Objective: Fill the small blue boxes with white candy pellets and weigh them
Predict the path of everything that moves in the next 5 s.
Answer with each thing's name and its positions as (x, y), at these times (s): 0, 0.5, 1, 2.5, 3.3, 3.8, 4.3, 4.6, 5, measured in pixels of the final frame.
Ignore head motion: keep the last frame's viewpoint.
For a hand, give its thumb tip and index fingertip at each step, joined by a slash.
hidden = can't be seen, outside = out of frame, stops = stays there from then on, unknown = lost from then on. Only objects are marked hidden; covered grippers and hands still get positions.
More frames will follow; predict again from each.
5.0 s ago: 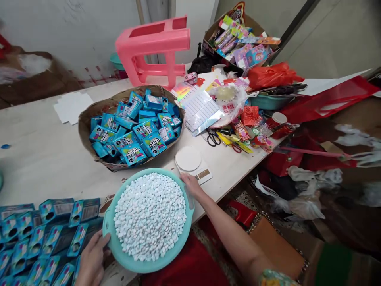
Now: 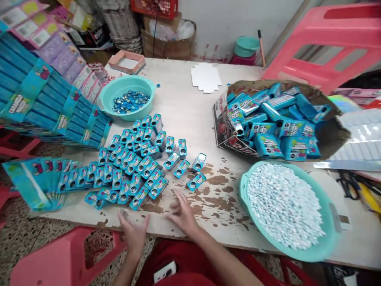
teal basin of white candy pellets: (288, 209) (288, 209) (288, 209) (288, 209) (296, 203) (295, 204) (300, 213) (287, 208) (360, 230)
small bunch of upright blue candy boxes: (185, 164) (185, 164) (169, 157) (169, 144) stops
cardboard carton of blue boxes: (279, 122) (279, 122) (279, 122) (321, 119) (327, 116) (327, 120) stops
left hand: (147, 215)/(118, 211) (194, 144)/(190, 135) (184, 135)/(181, 135) (307, 157)/(301, 140) (304, 141)/(303, 126) (257, 179)/(245, 174) (247, 177)/(238, 175) (245, 175)/(237, 174) (322, 198)/(303, 180)
right hand: (167, 215)/(174, 190) (188, 185)/(203, 158) (168, 173)/(183, 146) (373, 228)/(380, 219) (352, 228)/(346, 218) (360, 230)/(349, 218) (357, 240)/(340, 225) outside (306, 142)/(329, 133)

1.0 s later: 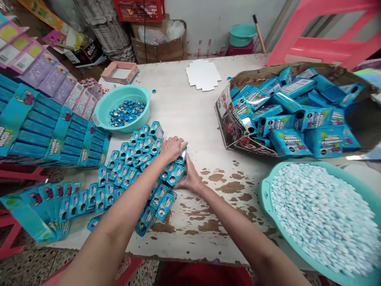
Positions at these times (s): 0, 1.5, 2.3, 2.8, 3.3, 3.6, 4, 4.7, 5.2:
teal basin of white candy pellets: (324, 218) (324, 218) (332, 211) (328, 212) (334, 224) (315, 215) outside stops
small blue candy box: hidden hidden hidden hidden hidden hidden (356, 120) outside outside
small bunch of upright blue candy boxes: (173, 168) (172, 154) stops
cardboard carton of blue boxes: (298, 111) (357, 102) (364, 97) (368, 102) stops
left hand: (187, 143)/(184, 143) (347, 153)/(335, 132) (339, 133)/(334, 114) (283, 186)/(265, 181) (270, 185)/(257, 183) (267, 183)/(256, 181) outside/(348, 183) (377, 196)/(365, 195) outside/(378, 188)
right hand: (174, 188)/(187, 154) outside outside outside outside outside (342, 134)/(372, 118) outside outside

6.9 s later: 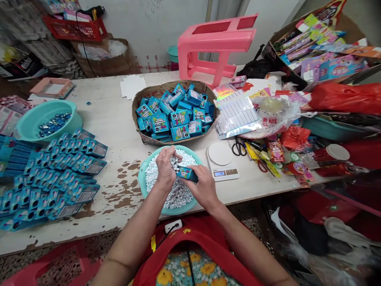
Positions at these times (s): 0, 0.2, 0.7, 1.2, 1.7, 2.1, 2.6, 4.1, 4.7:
small blue candy box: (186, 173) (189, 171) (189, 172) (203, 174) (208, 176) (200, 174) (190, 175) (191, 172) (201, 169)
left hand: (174, 147)/(174, 155) (177, 146)/(175, 154) (178, 147)/(180, 153) (177, 152)/(177, 154) (190, 168)/(187, 168) (180, 154)/(178, 159) (175, 149)/(177, 158) (173, 144)/(174, 155) (192, 144)/(189, 152)
right hand: (183, 177)/(187, 168) (184, 176)/(188, 167) (185, 176)/(188, 167) (203, 180)/(207, 171) (208, 180)/(212, 172) (201, 179)/(204, 171) (188, 179)/(190, 170) (188, 179)/(189, 168) (199, 174)/(200, 165)

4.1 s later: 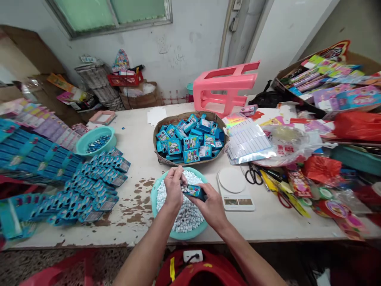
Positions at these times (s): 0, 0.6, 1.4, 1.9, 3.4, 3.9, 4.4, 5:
small blue candy box: (194, 191) (200, 190) (206, 195) (202, 190) (194, 188) (198, 187) (218, 179) (237, 173)
left hand: (181, 165)/(181, 174) (197, 167)/(194, 173) (193, 177)/(193, 179) (186, 178)/(186, 178) (177, 166)/(181, 173) (180, 165)/(180, 172) (186, 167)/(185, 168) (195, 156)/(188, 149)
right hand: (191, 197)/(193, 188) (202, 194)/(203, 186) (207, 199)/(212, 192) (204, 195)/(207, 187) (193, 191)/(195, 182) (201, 190)/(202, 181) (221, 180)/(223, 173) (240, 176)/(250, 167)

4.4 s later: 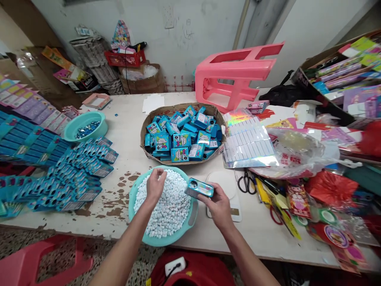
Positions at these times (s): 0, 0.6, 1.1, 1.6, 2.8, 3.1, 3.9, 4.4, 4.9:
small blue candy box: (199, 189) (225, 180) stops
small blue candy box: (180, 155) (181, 154) (172, 153) (173, 172) (243, 247) (240, 240) (253, 240) (274, 260) (269, 252)
left hand: (166, 171)/(165, 171) (181, 157)/(175, 148) (169, 156)/(163, 151) (167, 178)/(163, 168) (176, 191)/(170, 185) (169, 190)/(170, 189) (208, 183)/(210, 183) (224, 175)/(230, 174) (224, 172)/(228, 171)
right hand: (199, 195)/(204, 185) (226, 188)/(240, 179) outside/(262, 263) (221, 233)/(215, 221) (243, 252)/(245, 241) (240, 245)/(243, 236) (253, 245)/(255, 236) (274, 264)/(276, 257) (269, 256)/(271, 249)

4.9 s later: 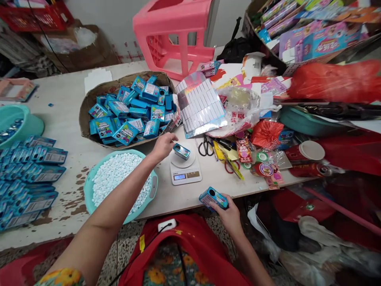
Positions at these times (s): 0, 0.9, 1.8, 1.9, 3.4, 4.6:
small blue candy box: (182, 151) (183, 152) (146, 174) (138, 177) (39, 187) (4, 204)
small blue candy box: (214, 199) (211, 199) (172, 195) (172, 195) (177, 193) (114, 194)
left hand: (172, 144)/(178, 142) (178, 155)/(184, 142) (131, 175)/(140, 164) (103, 172)/(124, 162) (50, 181)/(42, 182) (92, 178)/(99, 178)
right hand: (212, 203)/(217, 197) (209, 201)/(214, 196) (150, 181)/(154, 171) (139, 184)/(142, 172) (176, 198)/(182, 191) (112, 201)/(118, 189)

